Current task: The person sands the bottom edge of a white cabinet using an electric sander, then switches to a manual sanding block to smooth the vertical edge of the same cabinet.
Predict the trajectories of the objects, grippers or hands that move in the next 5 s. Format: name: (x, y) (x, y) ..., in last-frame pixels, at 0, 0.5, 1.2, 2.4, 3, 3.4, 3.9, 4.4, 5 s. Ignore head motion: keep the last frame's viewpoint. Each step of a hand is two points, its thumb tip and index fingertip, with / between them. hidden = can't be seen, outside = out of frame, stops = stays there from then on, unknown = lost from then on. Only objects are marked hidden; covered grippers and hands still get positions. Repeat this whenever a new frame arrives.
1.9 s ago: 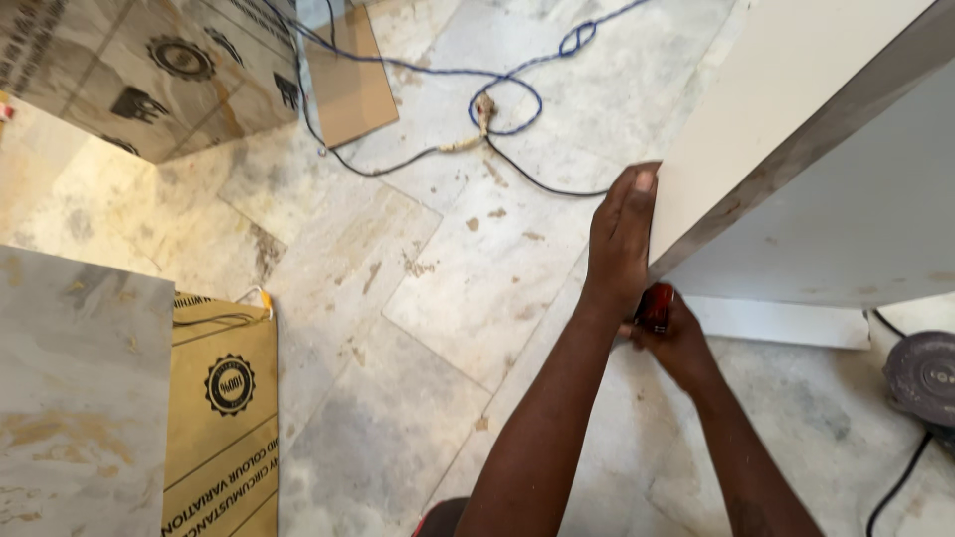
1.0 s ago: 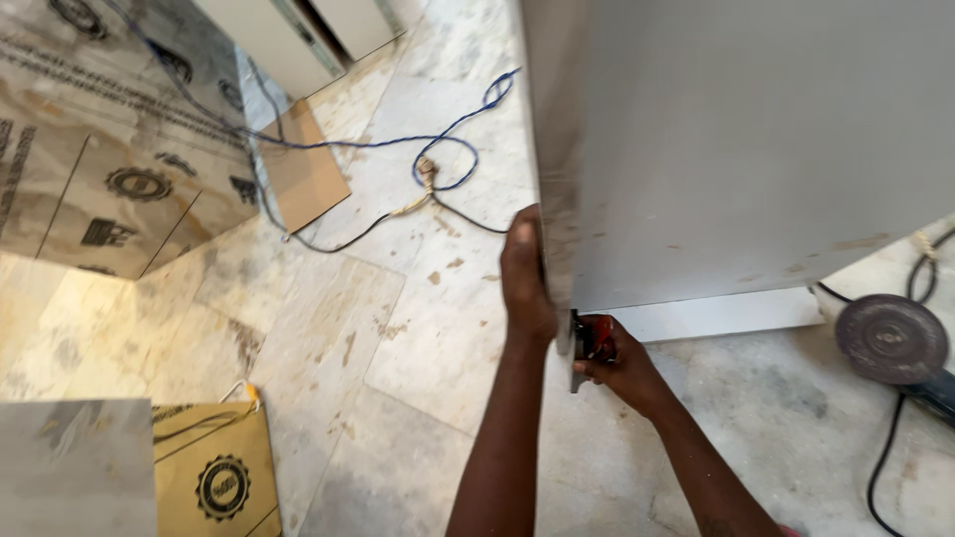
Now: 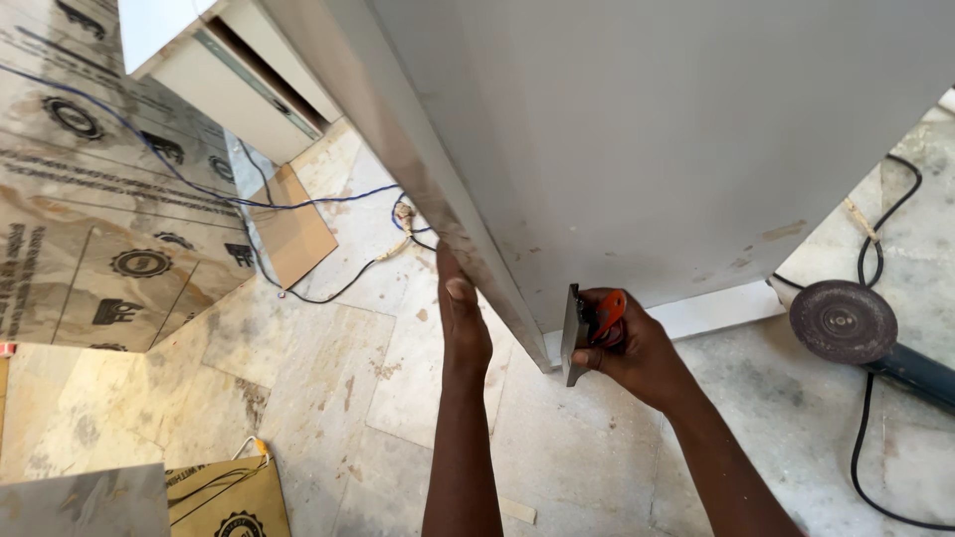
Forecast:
small metal hand plane with orange-red handle: (591, 328) (521, 257) (537, 261) (550, 243) (560, 270) (562, 323) (561, 335) (565, 344) (569, 358)
left hand: (453, 286)/(452, 215) (422, 201)/(470, 183) (434, 215)/(482, 208) (441, 208)/(484, 205) (444, 206)/(485, 207) (445, 210)/(483, 210) (445, 204)/(485, 205) stops
right hand: (569, 355)/(580, 296) (491, 308)/(499, 210) (515, 311)/(520, 222) (534, 303)/(541, 221) (548, 318)/(554, 245) (543, 355)/(551, 293) (536, 362)/(547, 304) (544, 367)/(555, 313) (549, 375)/(561, 329)

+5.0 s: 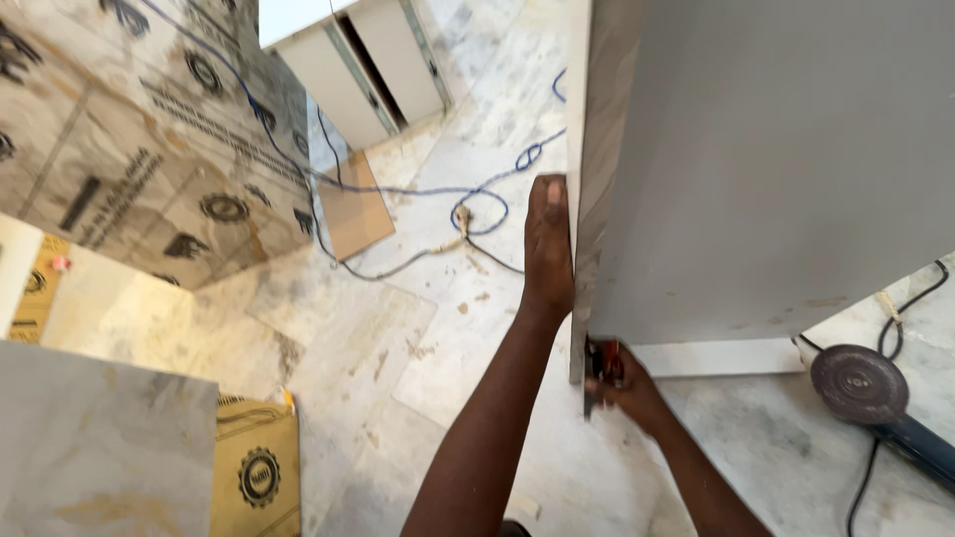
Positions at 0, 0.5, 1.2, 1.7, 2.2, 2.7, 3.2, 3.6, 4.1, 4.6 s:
small metal hand plane with orange-red handle: (601, 365) (644, 321) (665, 283) (681, 249) hidden outside (589, 153) outside outside (602, 156)
left hand: (552, 189)/(580, 197) (583, 253)/(513, 174) (541, 172)/(475, 100) (543, 182)/(461, 47) outside outside outside outside outside outside
right hand: (582, 377)/(596, 338) (627, 340)/(644, 283) (645, 302)/(648, 240) (653, 263)/(664, 190) unknown

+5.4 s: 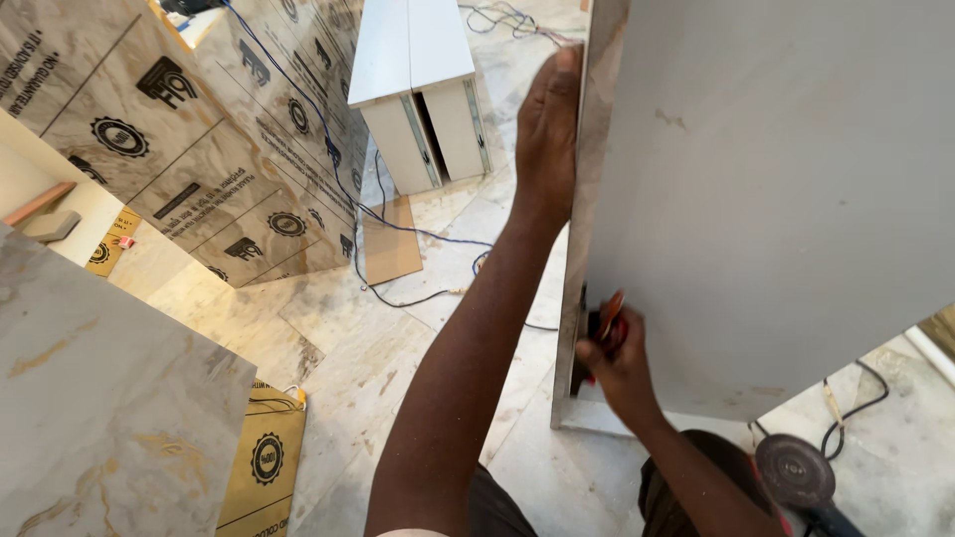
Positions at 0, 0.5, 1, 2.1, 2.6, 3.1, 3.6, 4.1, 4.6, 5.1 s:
small metal hand plane with orange-red handle: (597, 334) (628, 443) (626, 443) (616, 321) (639, 301) (633, 321) (643, 314) (642, 311) (650, 305) (654, 293)
left hand: (558, 64)/(608, 72) (599, 253)/(557, 186) (577, 339)/(561, 300) (575, 222)/(603, 208) (587, 210)/(612, 196) (591, 213)/(616, 205) (595, 209)/(621, 201) (591, 207)/(619, 208) (594, 208)/(624, 207) (591, 204)/(620, 201)
right hand: (581, 344)/(611, 305) (634, 425)/(636, 410) (628, 429)/(635, 409) (602, 333)/(634, 291) (617, 324)/(659, 269) (614, 331)/(649, 290) (626, 342)/(684, 286) (619, 331)/(654, 298) (629, 335)/(665, 298) (635, 335)/(683, 288)

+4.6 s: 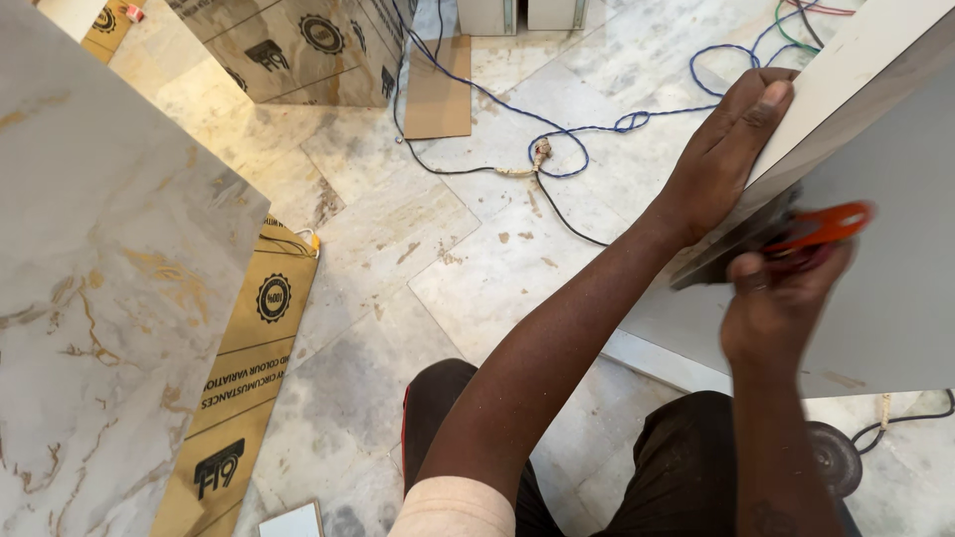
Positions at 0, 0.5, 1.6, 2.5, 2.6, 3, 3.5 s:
small metal hand plane with orange-red handle: (768, 242) (780, 229) (840, 203) (648, 324) (626, 345) (655, 343) (647, 353)
left hand: (765, 98)/(799, 106) (764, 91)/(797, 96) (743, 121)/(759, 146) (716, 124)/(734, 150) (708, 122)/(732, 142) (722, 204)/(725, 95) (692, 199)/(698, 101)
right hand: (731, 272)/(789, 237) (737, 273)/(819, 230) (778, 256)/(885, 203) (645, 311)/(665, 294) (635, 331)/(644, 318) (672, 331)/(667, 320) (676, 333)/(658, 324)

